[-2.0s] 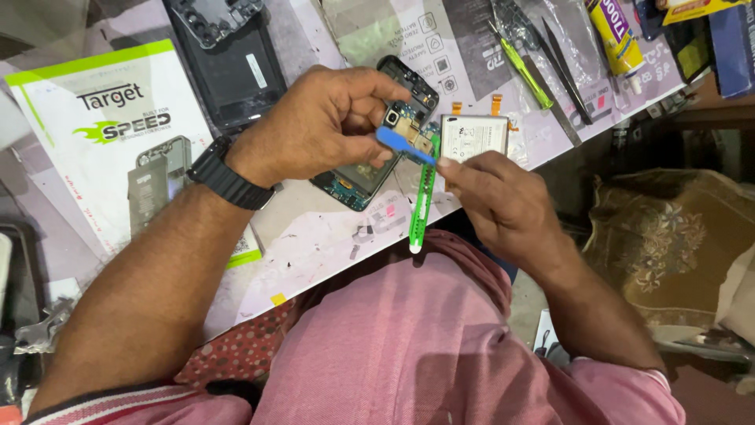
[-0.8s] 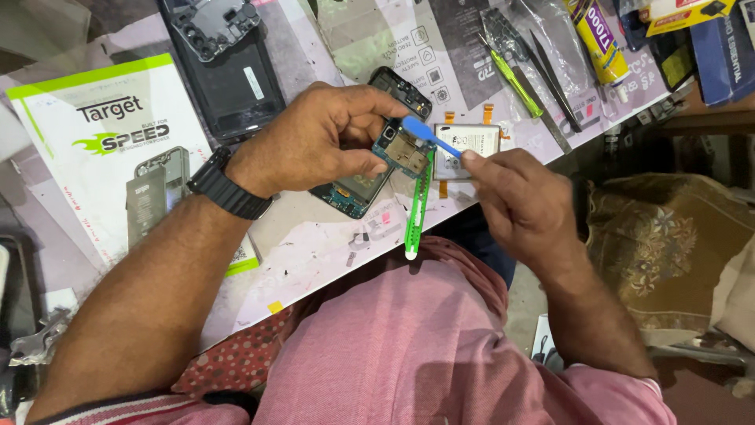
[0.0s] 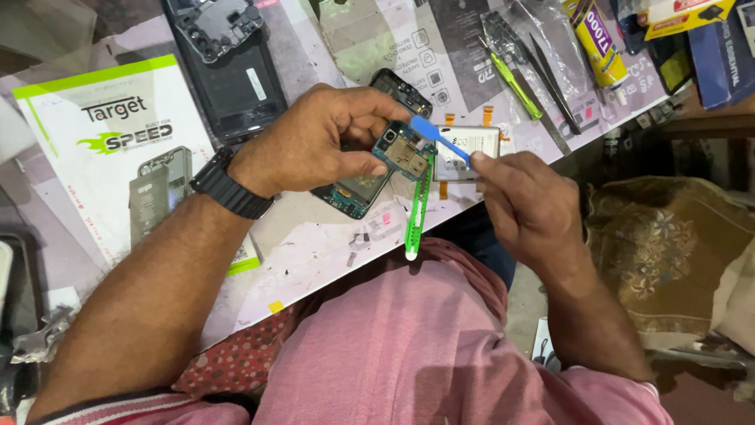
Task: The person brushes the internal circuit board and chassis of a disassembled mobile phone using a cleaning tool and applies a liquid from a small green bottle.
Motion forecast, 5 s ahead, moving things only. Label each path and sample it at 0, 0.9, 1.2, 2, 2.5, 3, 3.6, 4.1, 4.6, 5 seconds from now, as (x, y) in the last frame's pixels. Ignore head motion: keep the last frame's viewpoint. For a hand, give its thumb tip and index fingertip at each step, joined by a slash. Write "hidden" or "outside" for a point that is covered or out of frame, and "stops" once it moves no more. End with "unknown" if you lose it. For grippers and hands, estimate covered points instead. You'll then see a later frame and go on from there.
blue toothbrush: (455, 150) (450, 159) (453, 149) (442, 149) (416, 166) (422, 164) (432, 177) (435, 176) stops
phone circuit board: (403, 151) (402, 149) (400, 151) (401, 152) (404, 151) (403, 145) (401, 140) (405, 141) (401, 138) (400, 136)
left hand: (382, 172)/(414, 122) (381, 168)/(412, 121) (382, 170)/(411, 124) (382, 173)/(407, 125) (383, 172)/(405, 125) (385, 169)/(407, 118) (384, 165)/(407, 113) (384, 168)/(404, 116) (385, 162)/(403, 108) (380, 161)/(398, 107)
right hand: (480, 183)/(472, 159) (482, 185)/(475, 161) (477, 182)/(471, 158) (467, 180)/(455, 157) (462, 183)/(442, 164) (457, 195)/(443, 171) (458, 197)/(448, 178) (461, 197)/(452, 177) (466, 197)/(461, 179) (470, 193)/(462, 176)

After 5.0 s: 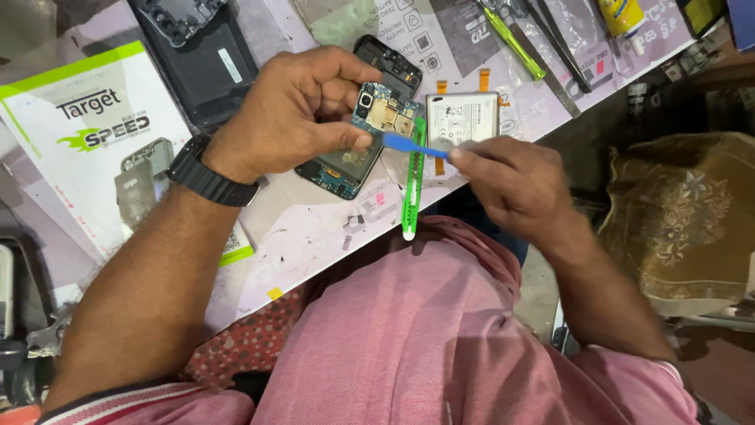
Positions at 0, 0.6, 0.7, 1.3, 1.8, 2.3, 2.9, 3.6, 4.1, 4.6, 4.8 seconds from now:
blue toothbrush: (433, 152) (449, 156) (453, 150) (455, 158) (437, 159) (438, 158) (430, 150) (428, 147) (433, 145) (423, 148) (398, 133)
right hand: (469, 170)/(456, 152) (480, 172)/(474, 157) (479, 172)/(471, 157) (478, 174)/(473, 157) (468, 171)/(463, 156) (465, 171)/(460, 154) (474, 168)/(457, 152) (473, 166)/(459, 150) (471, 162)/(454, 144) (460, 163)/(439, 143) (453, 156)/(431, 136)

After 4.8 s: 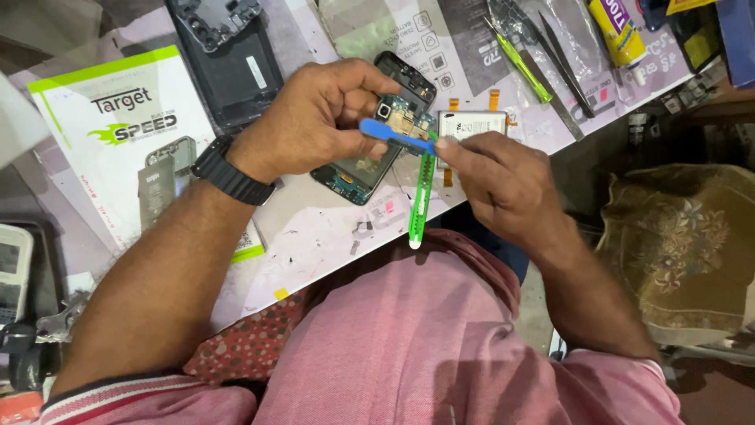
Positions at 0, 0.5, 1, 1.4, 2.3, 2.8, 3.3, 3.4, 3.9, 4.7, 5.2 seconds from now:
blue toothbrush: (414, 142) (448, 144) (422, 147) (442, 149) (437, 124) (440, 129) (414, 143) (436, 125) (437, 122) (450, 135) (452, 135)
right hand: (465, 167)/(447, 146) (487, 165)/(471, 144) (474, 165)/(454, 147) (483, 167)/(466, 149) (483, 153)/(459, 132) (488, 149)/(468, 132) (480, 156)/(456, 138) (479, 154)/(454, 135) (490, 152)/(468, 133) (493, 154)/(481, 134) (486, 164)/(476, 139)

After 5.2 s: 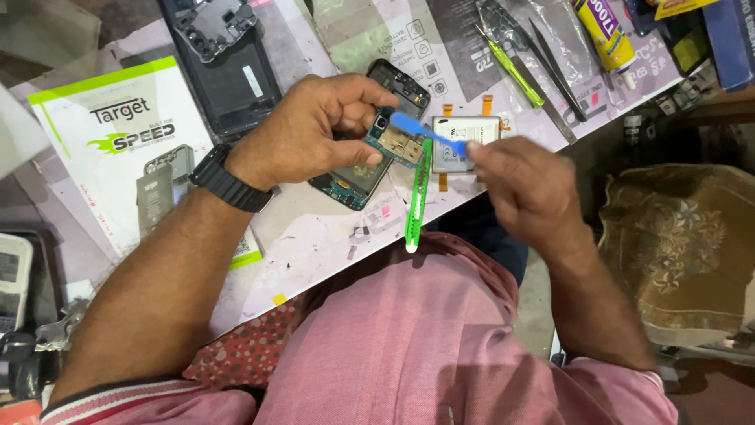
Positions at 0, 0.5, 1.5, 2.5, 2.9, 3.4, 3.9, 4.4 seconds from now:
blue toothbrush: (445, 141) (403, 150) (446, 172) (439, 170) (455, 166) (456, 171) (453, 175) (454, 160)
right hand: (480, 168)/(468, 144) (454, 172)/(436, 155) (477, 188)/(465, 171) (481, 182)/(470, 169) (489, 180)/(477, 166) (491, 180)/(483, 166) (490, 184)/(484, 171) (492, 180)/(485, 162)

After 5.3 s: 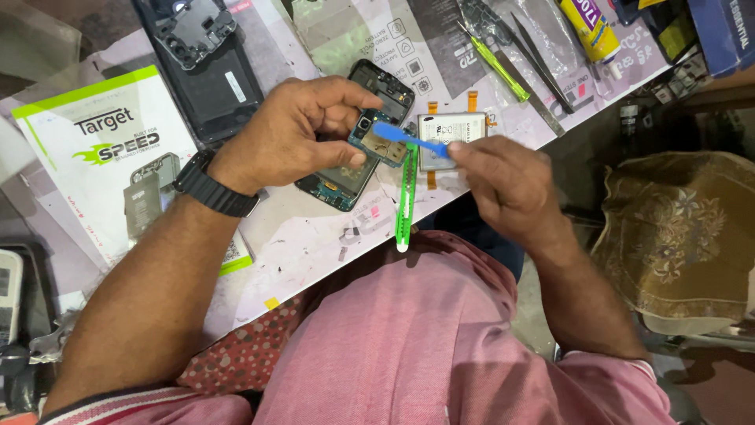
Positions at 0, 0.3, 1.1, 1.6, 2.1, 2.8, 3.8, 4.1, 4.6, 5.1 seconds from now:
blue toothbrush: (427, 145) (434, 132) (403, 132) (399, 146) (417, 162) (393, 145) (414, 132) (390, 151) (397, 139) (424, 129)
right hand: (469, 165)/(458, 146) (472, 159)/(457, 139) (458, 158)/(439, 137) (454, 160)/(427, 145) (450, 180)/(431, 160) (445, 173)/(427, 152) (460, 156)/(435, 138) (453, 161)/(426, 142) (455, 158)/(434, 138) (467, 157)/(452, 136)

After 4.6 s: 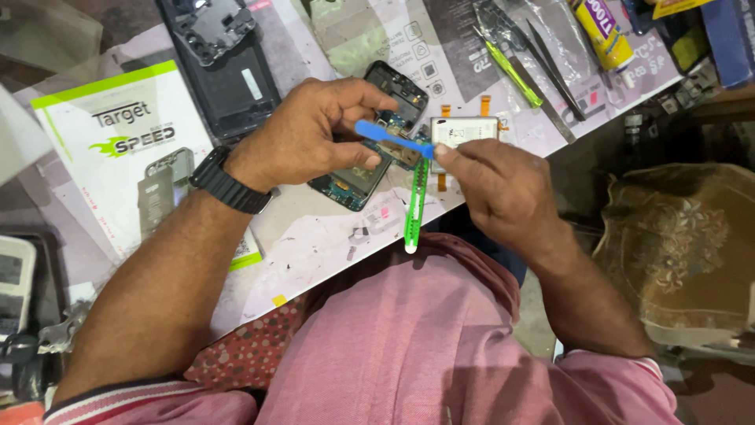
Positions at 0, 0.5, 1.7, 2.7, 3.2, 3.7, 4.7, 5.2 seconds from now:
blue toothbrush: (409, 144) (436, 135) (404, 153) (434, 170) (454, 177) (447, 174) (452, 152) (456, 152)
right hand: (467, 164)/(447, 144) (479, 163)/(465, 143) (462, 174)/(442, 158) (479, 188)/(465, 172) (488, 188)/(473, 174) (492, 184)/(478, 171) (492, 175)/(485, 158) (490, 177)/(482, 158)

